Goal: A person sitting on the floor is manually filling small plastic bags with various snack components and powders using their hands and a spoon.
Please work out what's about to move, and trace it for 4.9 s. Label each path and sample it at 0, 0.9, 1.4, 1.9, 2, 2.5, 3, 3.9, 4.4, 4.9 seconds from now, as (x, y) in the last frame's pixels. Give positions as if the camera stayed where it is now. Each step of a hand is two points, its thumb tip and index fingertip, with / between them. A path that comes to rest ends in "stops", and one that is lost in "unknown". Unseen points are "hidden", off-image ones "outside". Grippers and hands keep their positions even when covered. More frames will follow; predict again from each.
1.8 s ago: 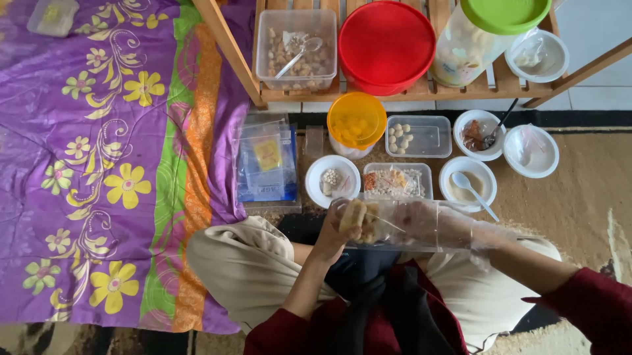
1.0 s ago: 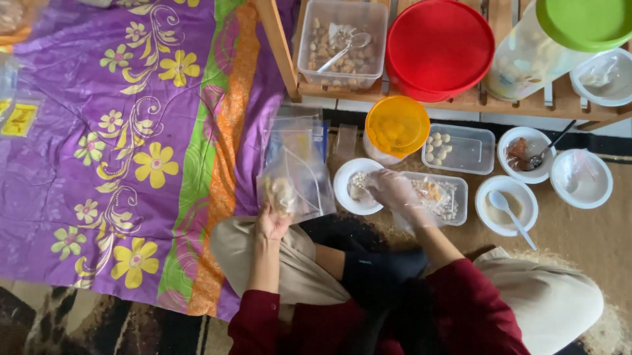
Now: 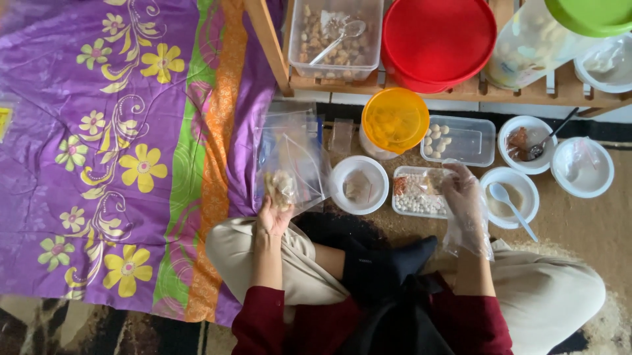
large clear zip bag with fried snacks: (291, 177) (295, 173) (297, 173) (351, 186) (372, 194) (396, 199) (428, 211) (439, 237) (437, 232) (443, 234)
small packet of orange and cream crackers: (423, 183) (423, 183) (450, 185) (518, 184) (535, 189) (556, 176) (542, 246) (534, 247) (519, 243) (486, 245)
left hand: (264, 186)/(271, 181) (270, 184)/(277, 181) (275, 192)/(279, 180) (318, 213)/(319, 189) (340, 218)/(343, 194) (367, 211)/(344, 174) (386, 216)/(373, 177) (386, 245)/(362, 203) (384, 239)/(365, 194) (399, 234)/(376, 188)
right hand: (443, 184)/(439, 166) (433, 190)/(442, 170) (444, 185)/(453, 182) (519, 197)/(514, 192) (535, 200)/(539, 204) (528, 187)/(543, 172) (541, 251)/(517, 243) (580, 274)/(522, 222) (555, 258)/(543, 259) (500, 252)/(481, 229)

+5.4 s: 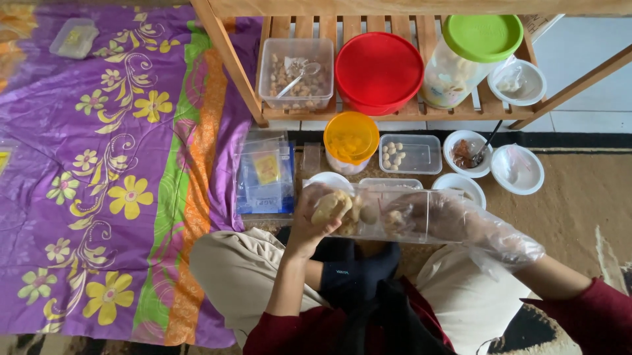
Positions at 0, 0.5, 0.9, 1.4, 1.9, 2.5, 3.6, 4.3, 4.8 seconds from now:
large clear zip bag with fried snacks: (378, 212) (366, 207) (351, 204) (322, 194) (268, 204) (275, 207) (338, 208) (344, 215) (347, 217)
small packet of orange and cream crackers: (395, 219) (368, 209) (340, 202) (307, 189) (259, 203) (270, 207) (322, 199) hidden hidden
small sachet of beige seasoning powder: hidden hidden hidden hidden (320, 196) (337, 191) (362, 223) (353, 227) (346, 225)
left hand: (343, 222)/(324, 184) (296, 241)/(316, 183) (311, 196)/(321, 181) (299, 186)/(302, 177) (247, 206)/(245, 199) (258, 207)/(256, 199) (300, 200)/(314, 185) (290, 210)/(307, 190) (302, 203)/(309, 203)
right hand: (407, 232)/(393, 207) (394, 219)/(389, 208) (372, 208)/(370, 204) (358, 211)/(335, 178) (324, 210)/(323, 195) (341, 196)/(342, 181) (375, 219)/(363, 196) (370, 228)/(360, 203) (357, 241)/(348, 205)

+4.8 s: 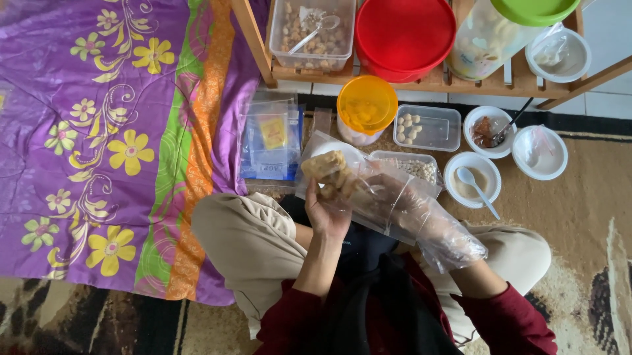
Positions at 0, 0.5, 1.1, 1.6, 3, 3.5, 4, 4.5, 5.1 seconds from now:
large clear zip bag with fried snacks: (360, 189) (360, 188) (358, 185) (358, 183) (332, 183) (342, 184) (354, 182) (342, 178) (353, 180)
small packet of white puffed balls: hidden hidden hidden hidden (410, 173) (395, 180) (378, 195) (370, 186) (361, 182)
small packet of orange and cream crackers: hidden hidden hidden hidden (325, 178) (335, 180) (352, 183) (344, 177) hidden
left hand: (313, 172)/(320, 172) (315, 173)/(328, 174) (311, 169)/(323, 177) (312, 173)/(319, 171) (309, 172)/(303, 166) (320, 178)/(314, 171) (342, 183)/(320, 159) (312, 170)/(312, 170) (325, 179)/(326, 186)
right hand: (370, 215)/(362, 177) (375, 215)/(366, 195) (372, 206)/(360, 189) (365, 204)/(351, 188) (418, 177)/(434, 150) (398, 199)/(404, 191) (395, 212)/(384, 188) (382, 202)/(385, 173) (380, 203)/(377, 194)

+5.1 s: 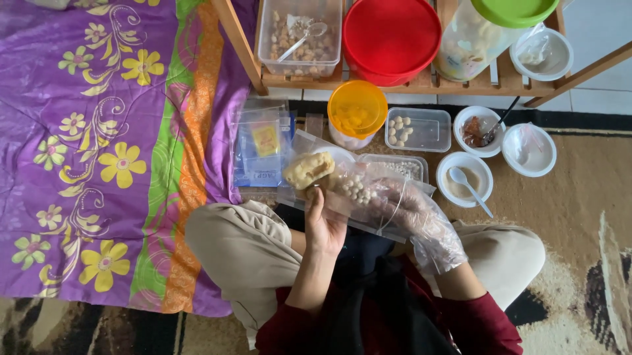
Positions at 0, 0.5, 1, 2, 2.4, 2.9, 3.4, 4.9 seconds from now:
large clear zip bag with fried snacks: (348, 187) (352, 187) (351, 188) (356, 189) (359, 190) (358, 191) (319, 188) (309, 188)
small packet of white puffed balls: (355, 188) (352, 189) (350, 185) (355, 194) (359, 190) (354, 191) (314, 183) (301, 185)
left hand: (319, 187)/(321, 194) (290, 181)/(306, 168) (297, 183)/(308, 177) (300, 180)/(314, 168) (305, 180)/(317, 170) (337, 188)/(329, 179) (303, 180)/(299, 176) (289, 183)/(287, 181)
right hand: (375, 209)/(372, 200) (358, 201)/(362, 190) (378, 190)/(369, 166) (359, 198)/(358, 174) (374, 191)/(364, 169) (396, 216)/(390, 224) (402, 190)/(387, 174) (368, 201)/(383, 161)

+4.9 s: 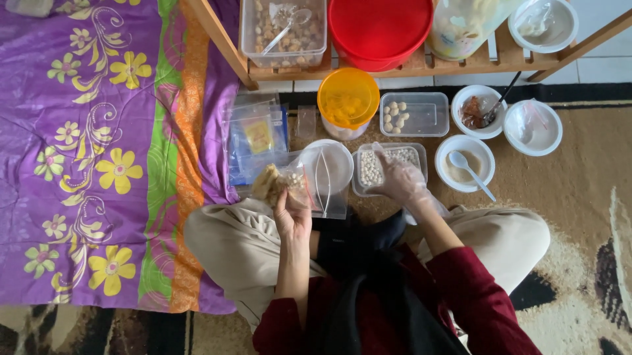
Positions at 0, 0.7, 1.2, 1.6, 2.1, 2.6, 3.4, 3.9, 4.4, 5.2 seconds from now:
large clear zip bag with fried snacks: (303, 184) (303, 187) (305, 185) (318, 192) (325, 190) (327, 188) (357, 202) (359, 207) (360, 211) (367, 212)
small packet of white puffed balls: (295, 181) (294, 183) (299, 183) (314, 185) (322, 185) (327, 186) (358, 199) (355, 203) (356, 208) (361, 209)
small sachet of beige seasoning powder: hidden hidden hidden hidden hidden hidden (358, 222) (356, 225) (362, 229) (369, 228)
small sachet of red chili powder: hidden hidden hidden (392, 173) (380, 186) (357, 197) (393, 207) (389, 210) (380, 212) (386, 209)
left hand: (282, 181)/(281, 179) (282, 182)/(282, 179) (286, 181)/(284, 177) (299, 183)/(295, 179) (306, 184)/(302, 178) (308, 188)/(299, 173) (282, 218)/(292, 163) (314, 204)/(301, 173) (319, 210)/(305, 179) (326, 211)/(312, 180)
right hand: (365, 194)/(378, 152) (371, 196)/(370, 135) (362, 180)/(376, 136) (407, 177)/(402, 156) (385, 191)/(393, 179) (385, 209)/(374, 185) (448, 206)/(395, 170) (417, 215)/(397, 187) (403, 220)/(386, 203) (411, 205)/(401, 200)

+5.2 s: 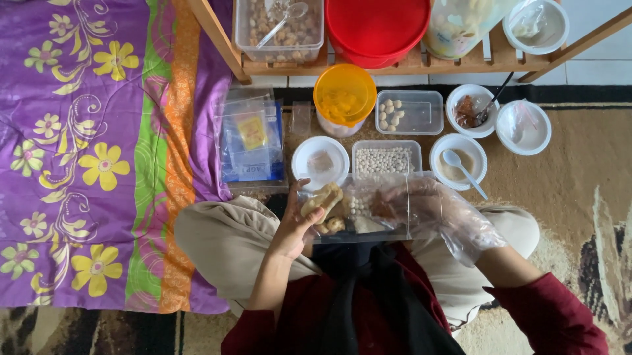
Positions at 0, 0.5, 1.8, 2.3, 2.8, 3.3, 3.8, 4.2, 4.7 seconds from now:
small sachet of red chili powder: (381, 205) (376, 196) (374, 200) (374, 201) (370, 197) (365, 196) (362, 200) stops
right hand: (407, 202)/(397, 196) (406, 234)/(387, 200) (398, 208)/(385, 183) (398, 202)/(391, 191) (404, 206)/(389, 195) (395, 206)/(380, 195) (405, 207)/(382, 201) (385, 213)/(367, 200) (384, 220)/(366, 204)

